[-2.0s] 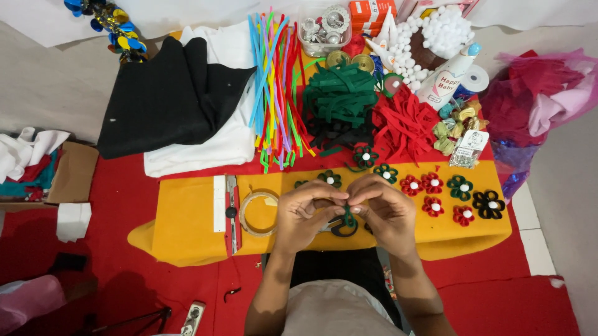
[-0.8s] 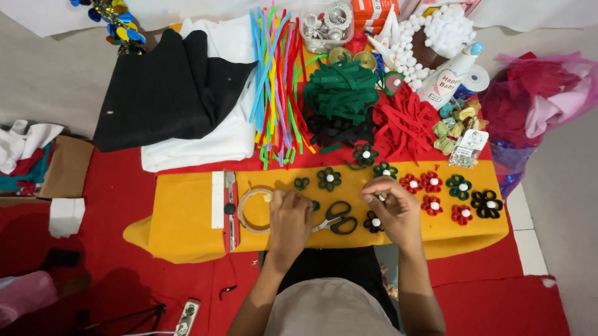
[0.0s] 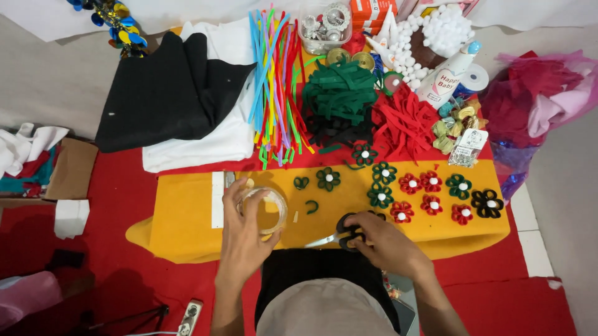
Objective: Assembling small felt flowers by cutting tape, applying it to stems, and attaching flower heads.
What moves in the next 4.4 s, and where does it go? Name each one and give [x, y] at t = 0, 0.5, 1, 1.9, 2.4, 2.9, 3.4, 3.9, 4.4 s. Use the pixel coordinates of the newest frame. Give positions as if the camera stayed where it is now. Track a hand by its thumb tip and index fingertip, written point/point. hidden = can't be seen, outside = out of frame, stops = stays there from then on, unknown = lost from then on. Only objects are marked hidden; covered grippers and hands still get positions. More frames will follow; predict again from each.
roll of yellow tape: [263, 211] [292, 250] [291, 248] [288, 247] [257, 212] [258, 207] stops
black-handled scissors: [340, 236] [361, 240] [354, 247] [345, 235] [346, 216] [343, 232] [332, 224] [328, 219] [328, 219]
green felt strip: [312, 206] [312, 206] [312, 206] [312, 206] [312, 206] [312, 206] [312, 206] [311, 208] [327, 192]
small piece of yellow tape: hidden hidden hidden [321, 214] [324, 201] [317, 224] [294, 208] [296, 204] [302, 195]
left hand: [281, 228]/[268, 193] [272, 282]/[271, 236] [265, 272]/[266, 233] [264, 271]/[266, 232] [272, 230]/[264, 213] [312, 220]/[310, 221] [285, 209]/[286, 206] [287, 202]/[289, 202] [291, 195]/[297, 193]
right hand: [354, 240]/[344, 225] [355, 268]/[349, 238] [359, 279]/[343, 252] [335, 258]/[364, 250] [348, 223]/[358, 226] [348, 240]/[351, 226] [356, 223]/[339, 211] [317, 209]/[311, 203] [326, 201]/[332, 191]

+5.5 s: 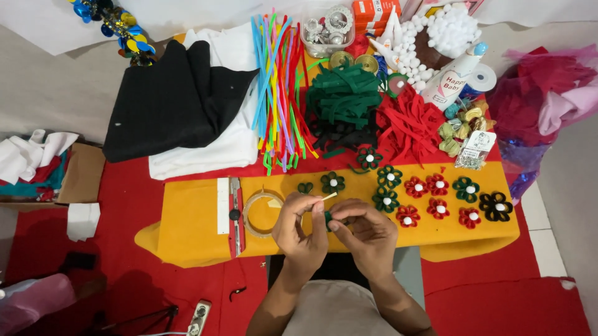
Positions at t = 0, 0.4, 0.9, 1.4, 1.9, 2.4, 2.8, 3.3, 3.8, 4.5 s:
green felt strip: [329, 219] [344, 221] [349, 217] [348, 215] [349, 213] [351, 215] [348, 218] [347, 219] [342, 220] [338, 218]
small piece of yellow tape: [329, 196] [338, 202] [343, 204] [343, 206] [344, 214] [345, 223] [345, 223] [345, 221] hidden hidden
left hand: [319, 206]/[319, 200] [327, 207]/[329, 200] [334, 207]/[336, 204] [343, 210]/[342, 205] [345, 217]/[345, 213] [342, 234]/[347, 217] [343, 220]/[345, 215] [342, 221]/[344, 212] [340, 218]/[341, 215] [336, 217]/[335, 211]
right hand: [331, 222]/[333, 218] [346, 214]/[350, 214] [352, 215]/[358, 213] [349, 218]/[368, 216] [349, 220]/[372, 219] [352, 223]/[377, 223] [351, 224]/[376, 227] [349, 229]/[376, 231] [348, 229]/[369, 229] [340, 224]/[345, 215]

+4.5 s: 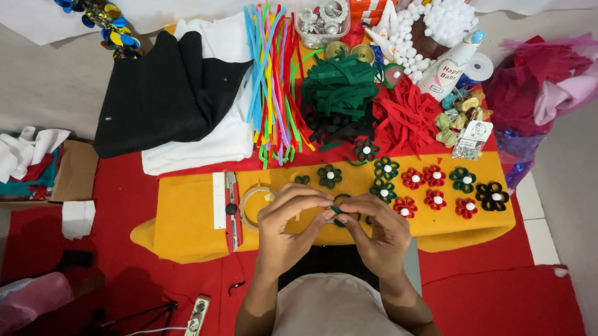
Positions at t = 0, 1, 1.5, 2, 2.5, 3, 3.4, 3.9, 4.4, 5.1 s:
green felt strip: [335, 210] [319, 185] [306, 183] stops
left hand: [334, 210]/[332, 203] [303, 193]/[310, 176] [300, 192]/[306, 178] stops
right hand: [338, 217]/[342, 207] [326, 182]/[321, 179] [312, 181]/[313, 182] [317, 185]/[317, 179] [316, 186]/[315, 179] [319, 184]/[316, 182] [317, 187]/[315, 183] [313, 184]/[315, 185] [315, 185]/[315, 188] [319, 189]/[316, 181]

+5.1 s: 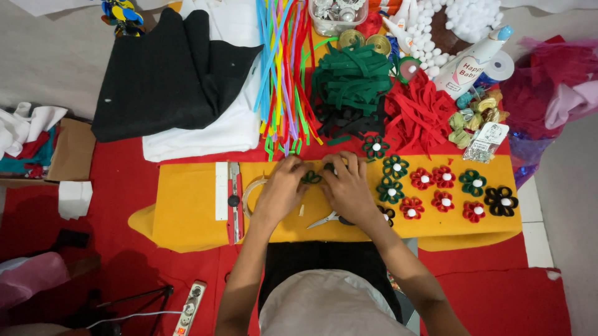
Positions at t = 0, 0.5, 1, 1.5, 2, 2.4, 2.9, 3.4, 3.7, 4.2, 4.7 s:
roll of yellow tape: [262, 199] [262, 199] [265, 201] [294, 211] [335, 249] [347, 262] [344, 264] [345, 265] [345, 267] [320, 265] [280, 220]
black-handled scissors: [332, 217] [332, 217] [336, 215] [340, 226] [412, 250] [409, 248] [399, 247] [401, 245] [401, 244] [392, 224] [375, 225]
small piece of yellow tape: hidden hidden hidden hidden hidden hidden hidden hidden [362, 230] [359, 203] [339, 210]
left hand: [306, 188]/[308, 171] [307, 186]/[311, 170] [284, 226]/[267, 183] [304, 249]/[287, 191] [330, 296]/[335, 231] [337, 304]/[353, 249] [334, 304]/[350, 248] [336, 305]/[353, 250] [336, 308]/[352, 254] [320, 301]/[333, 251] [318, 231]/[318, 214]
right hand: [325, 184]/[323, 176] [324, 182]/[322, 175] [355, 216]/[340, 201] [358, 228]/[343, 213] [412, 257]/[411, 223] [424, 265]/[381, 233] [423, 262]/[375, 233] [423, 252]/[378, 231] [408, 254]/[379, 229] [394, 230]/[384, 209] [378, 223]/[373, 203]

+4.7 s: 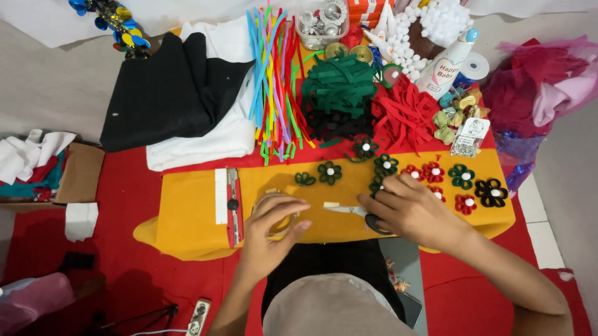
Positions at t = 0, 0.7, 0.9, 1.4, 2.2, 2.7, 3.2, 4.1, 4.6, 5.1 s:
black-handled scissors: [363, 213] [346, 217] [331, 215] [336, 214] stops
small piece of yellow tape: [331, 204] [299, 198] [296, 195] [291, 191] [305, 177] [319, 178] [296, 170] [294, 170] [293, 178] [313, 176]
green felt strip: hidden hidden hidden hidden hidden hidden hidden [360, 82] [362, 98] [336, 146]
left hand: [310, 223]/[309, 206] [290, 200]/[294, 198] [285, 198]/[289, 194] [281, 195]/[283, 190] [298, 179]/[301, 172] [311, 179]/[319, 166] [291, 171]/[316, 157] [287, 172]/[305, 162] [303, 175]/[315, 152] [308, 178]/[328, 158]
right hand: [369, 215]/[361, 196] [349, 218]/[343, 204] [337, 214]/[333, 207] [338, 195]/[341, 191] [351, 66]/[345, 70] [361, 45]/[363, 37] [371, 63]/[374, 53] [351, 82]/[348, 78] [356, 90]/[353, 86] [350, 140]/[356, 135]

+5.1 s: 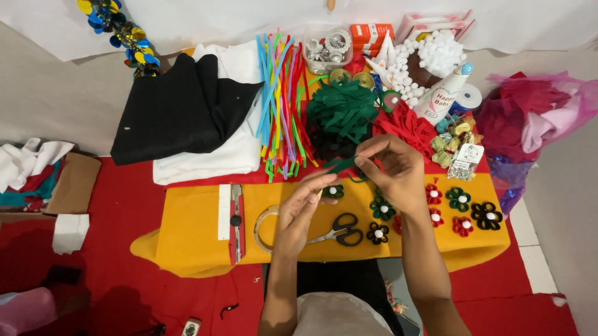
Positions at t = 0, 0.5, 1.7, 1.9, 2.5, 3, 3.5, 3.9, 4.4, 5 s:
small piece of yellow tape: [320, 193] [315, 193] [339, 224] [338, 222] [333, 220] [336, 222] [329, 224] [330, 223] [330, 218] [375, 206]
green felt strip: [342, 165] [349, 173] [357, 217] [355, 216] [349, 209] [348, 204] [351, 204] [349, 204] [345, 199] [340, 209]
left hand: [315, 196]/[334, 176] [311, 196]/[338, 184] [333, 224]/[355, 214] [332, 221]/[354, 213] [326, 221]/[344, 206] [329, 220]/[346, 204] [325, 223]/[349, 209] [324, 221]/[348, 209] [322, 218]/[343, 205] [338, 215]/[334, 213]
right hand: [356, 160]/[361, 156] [365, 161]/[393, 169] [356, 211]/[356, 205] [354, 207]/[352, 204] [357, 213]/[361, 208] [349, 212]/[353, 193] [351, 209]/[354, 194] [350, 208]/[350, 195] [355, 211]/[359, 192] [383, 199]/[384, 199]

